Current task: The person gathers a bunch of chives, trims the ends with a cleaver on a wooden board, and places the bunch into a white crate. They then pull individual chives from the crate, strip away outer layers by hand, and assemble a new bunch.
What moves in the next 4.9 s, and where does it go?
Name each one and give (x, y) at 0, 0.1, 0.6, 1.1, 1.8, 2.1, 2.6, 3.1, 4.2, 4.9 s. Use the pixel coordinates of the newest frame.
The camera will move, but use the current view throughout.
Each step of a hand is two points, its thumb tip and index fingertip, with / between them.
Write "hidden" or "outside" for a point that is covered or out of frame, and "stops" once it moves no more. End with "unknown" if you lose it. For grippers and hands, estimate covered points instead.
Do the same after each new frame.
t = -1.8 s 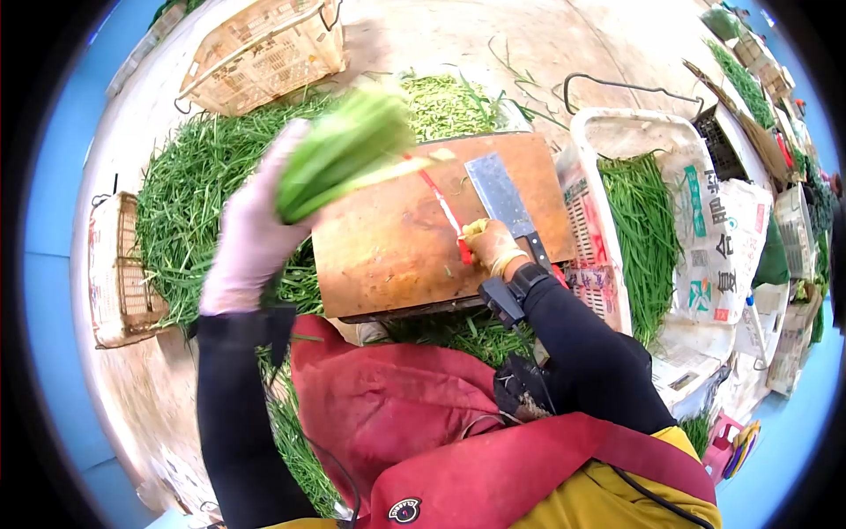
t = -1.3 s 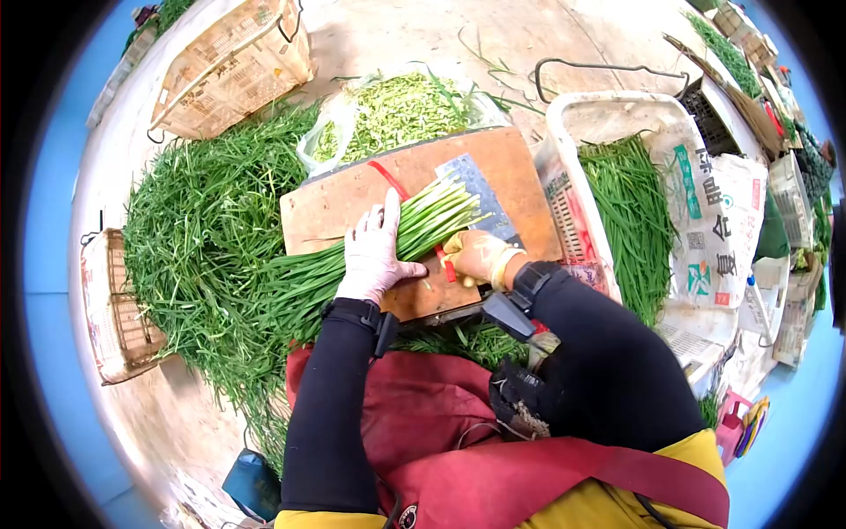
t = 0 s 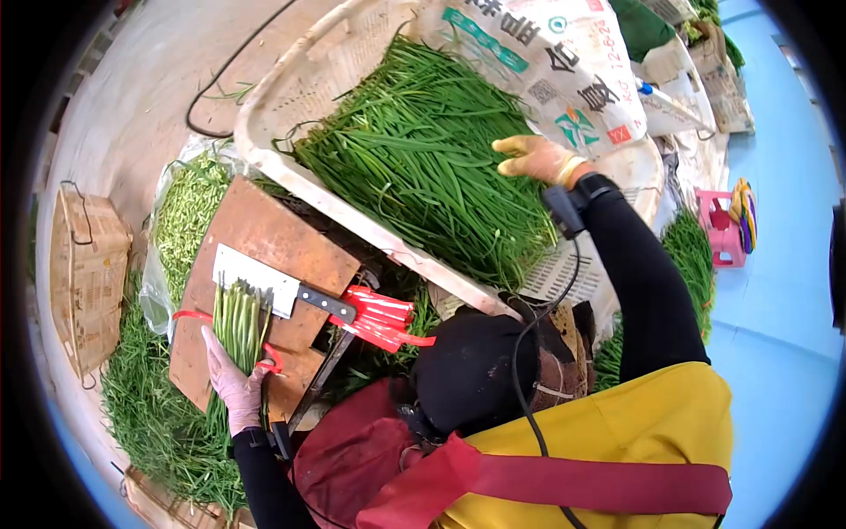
thin chive stalk with bud: hidden hidden hidden hidden (481, 264) (481, 239) (479, 231) (479, 244) hidden (528, 374)
single long leafy chive: hidden hidden hidden hidden hidden hidden hidden (388, 180) (461, 224) (434, 263)
left hand: (268, 361)/(203, 325) (270, 357)/(206, 323) (274, 357)/(207, 320) (270, 367)/(201, 319) (464, 263)/(479, 218) (462, 267)/(482, 242) (470, 268)/(482, 226) (463, 262)/(473, 210) (440, 218)/(446, 206) (443, 215)/(419, 185)
right hand: (502, 165)/(497, 144) (491, 180)/(486, 167) (491, 258)/(483, 248) (507, 239)/(490, 245) (505, 259)/(487, 267) (400, 172)/(379, 173) (381, 173)/(388, 182) (386, 174)/(393, 176) (465, 201)/(473, 220) (408, 183)/(400, 191)

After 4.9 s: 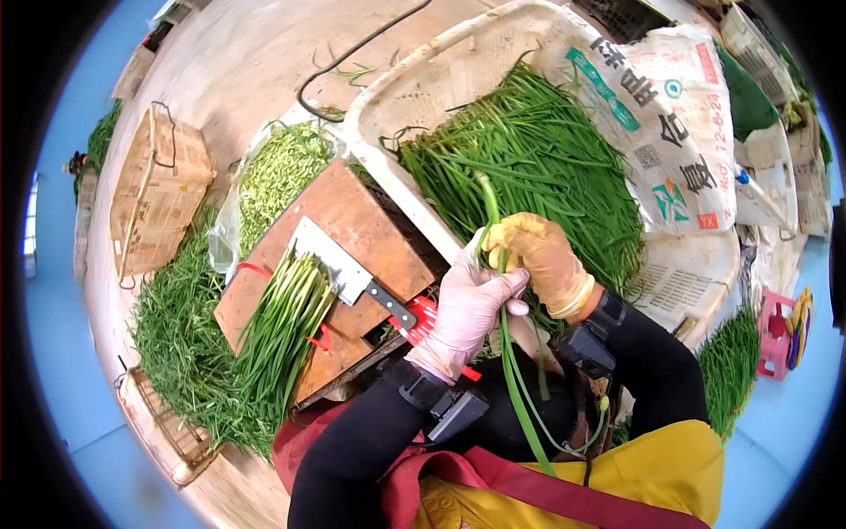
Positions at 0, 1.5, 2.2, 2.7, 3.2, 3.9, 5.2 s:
single long leafy chive: (502, 298) (249, 199) (269, 183) (285, 171) (285, 171) (285, 171) hidden
untrimmed bunch of chives: hidden hidden hidden hidden hidden (463, 172) (492, 176)
left hand: (526, 268)/(512, 231) (147, 484)/(138, 479) (246, 501)/(246, 501) (289, 507)/(278, 499) (254, 440)/(242, 426) (261, 438)/(249, 424) (422, 216)/(414, 164)
right hand: (503, 226)/(493, 231) (220, 229)/(206, 200) (518, 178)/(511, 162) (513, 167)/(523, 141) (459, 132)/(493, 96) (444, 142)/(465, 124) (483, 152)/(476, 118)

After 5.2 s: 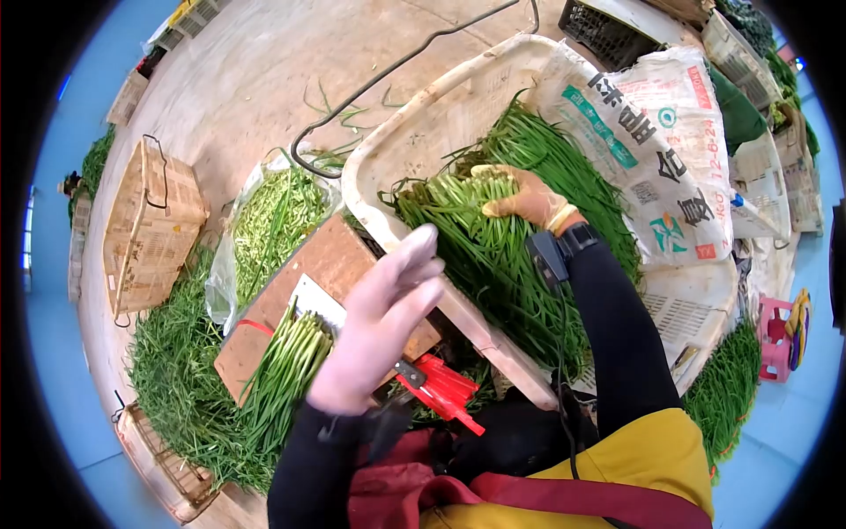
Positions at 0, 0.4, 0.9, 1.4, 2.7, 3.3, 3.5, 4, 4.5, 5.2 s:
untrimmed bunch of chives: (496, 231) (520, 259) (557, 293) (753, 232) hidden outside outside outside (584, 490) outside
left hand: (435, 296)/(423, 238) (494, 247)/(497, 212) (493, 260)/(499, 237) (503, 303)/(537, 253) outside outside outside outside outside outside
right hand: (486, 207)/(477, 169) (505, 259)/(494, 187) (546, 297)/(541, 242) unknown

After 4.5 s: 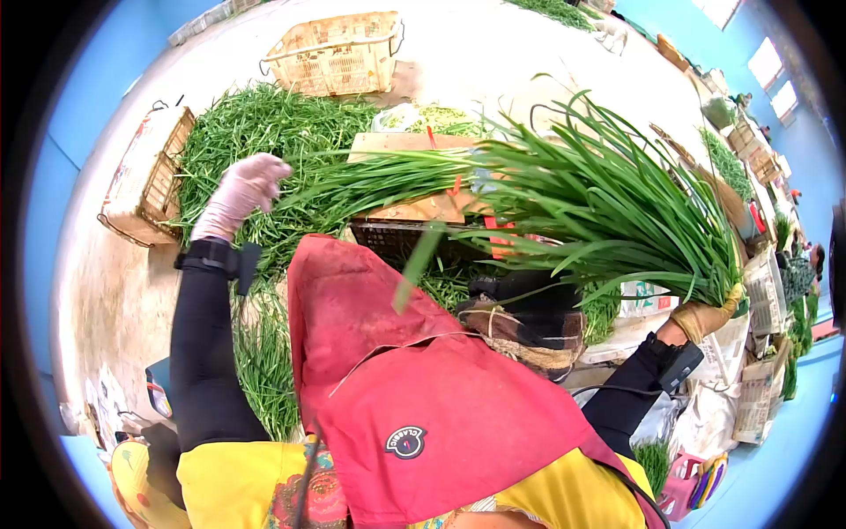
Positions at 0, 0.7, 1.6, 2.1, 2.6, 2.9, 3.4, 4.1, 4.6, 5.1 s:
untrimmed bunch of chives: (615, 212) (569, 223) (646, 199) (536, 270) (528, 259) (522, 249) (492, 214) (345, 272) (400, 223) (475, 190)
left hand: (282, 164)/(284, 163) (464, 196)/(479, 188) (215, 132)/(205, 114) (563, 153)/(567, 150) (447, 220)/(469, 208) (456, 320)/(492, 293) (394, 310)/(406, 272) (273, 285)/(273, 272) (342, 157)/(341, 151) (447, 123)/(449, 117)
right hand: (736, 284)/(730, 262) (726, 265)/(716, 237) (738, 294)/(733, 268) (714, 258)/(701, 181) (675, 216)/(667, 165) (634, 195)/(632, 160) (587, 205)/(586, 169) (480, 253)/(470, 242) (533, 236)/(526, 223) (561, 250)/(576, 113)

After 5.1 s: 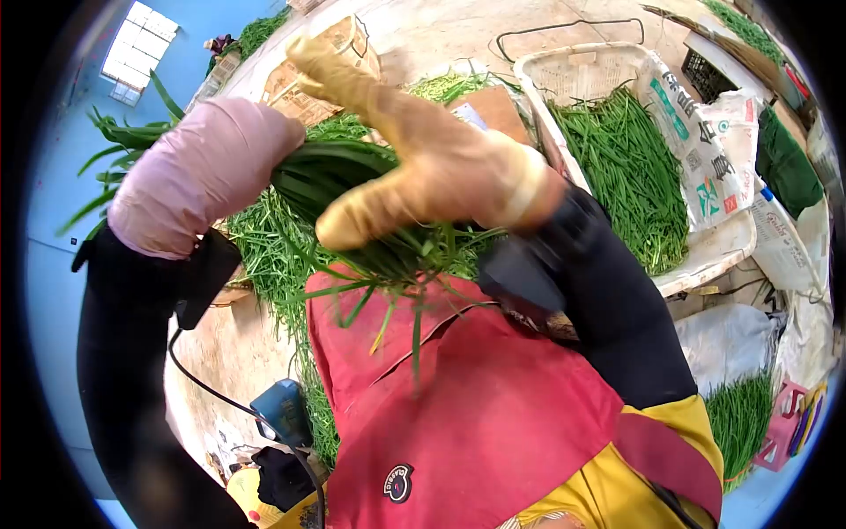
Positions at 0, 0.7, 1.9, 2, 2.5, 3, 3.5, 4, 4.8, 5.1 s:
untrimmed bunch of chives: (337, 183) (334, 296) (338, 295) (340, 297) (348, 294) (347, 293) (348, 293) (334, 291) (342, 292) (346, 292)
handful of loose chive leaves: hidden hidden hidden hidden (436, 218) (421, 289) (426, 257) (396, 258) (411, 266) (422, 273)
left hand: (266, 154)/(269, 147) (268, 332)/(272, 320) (323, 368)/(325, 357) (324, 370)/(325, 358) (330, 369)/(331, 360) (335, 369)/(334, 358) (323, 376)/(327, 359) (323, 367)/(325, 353) (308, 341)/(311, 337) (300, 329)/(302, 325)
right hand: (343, 227)/(323, 66) (412, 269)/(416, 250) (382, 272)/(396, 254) (396, 263)/(405, 253) (424, 242)/(427, 239) (405, 267)/(414, 240) (401, 234)/(391, 230) (375, 265)/(361, 258) (382, 260)/(367, 255) (390, 264)/(373, 259)

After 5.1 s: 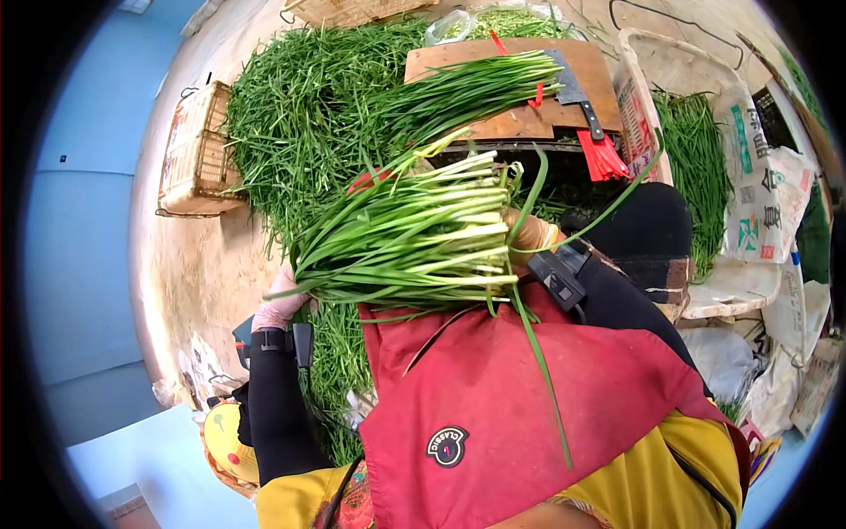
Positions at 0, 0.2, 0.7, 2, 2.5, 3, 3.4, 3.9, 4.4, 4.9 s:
untrimmed bunch of chives: (400, 238) (395, 236) (383, 240) (375, 246) (375, 252) (375, 255) (370, 254) (372, 270) (376, 271) (380, 278)
handful of loose chive leaves: (517, 238) (514, 246) (547, 203) (439, 194) (485, 183) (456, 190) (501, 175) (440, 190) (485, 156) (440, 206)
left hand: (324, 273)/(327, 268) (319, 270)/(322, 259) (307, 269)/(312, 260) (305, 294)/(309, 280) (299, 305)/(302, 296) (300, 305)/(305, 294) (302, 307)/(300, 287) (293, 299)/(284, 276) (288, 296)/(286, 272) (283, 290)/(287, 263)
right hand: (479, 218)/(452, 204) (480, 223)/(452, 209) (528, 213)/(488, 194) (452, 207)/(459, 205) (468, 196)/(460, 190) (451, 222)/(451, 214) (503, 202)/(506, 204) (445, 209)/(442, 200) (483, 180)/(478, 181) (452, 231)/(441, 213)

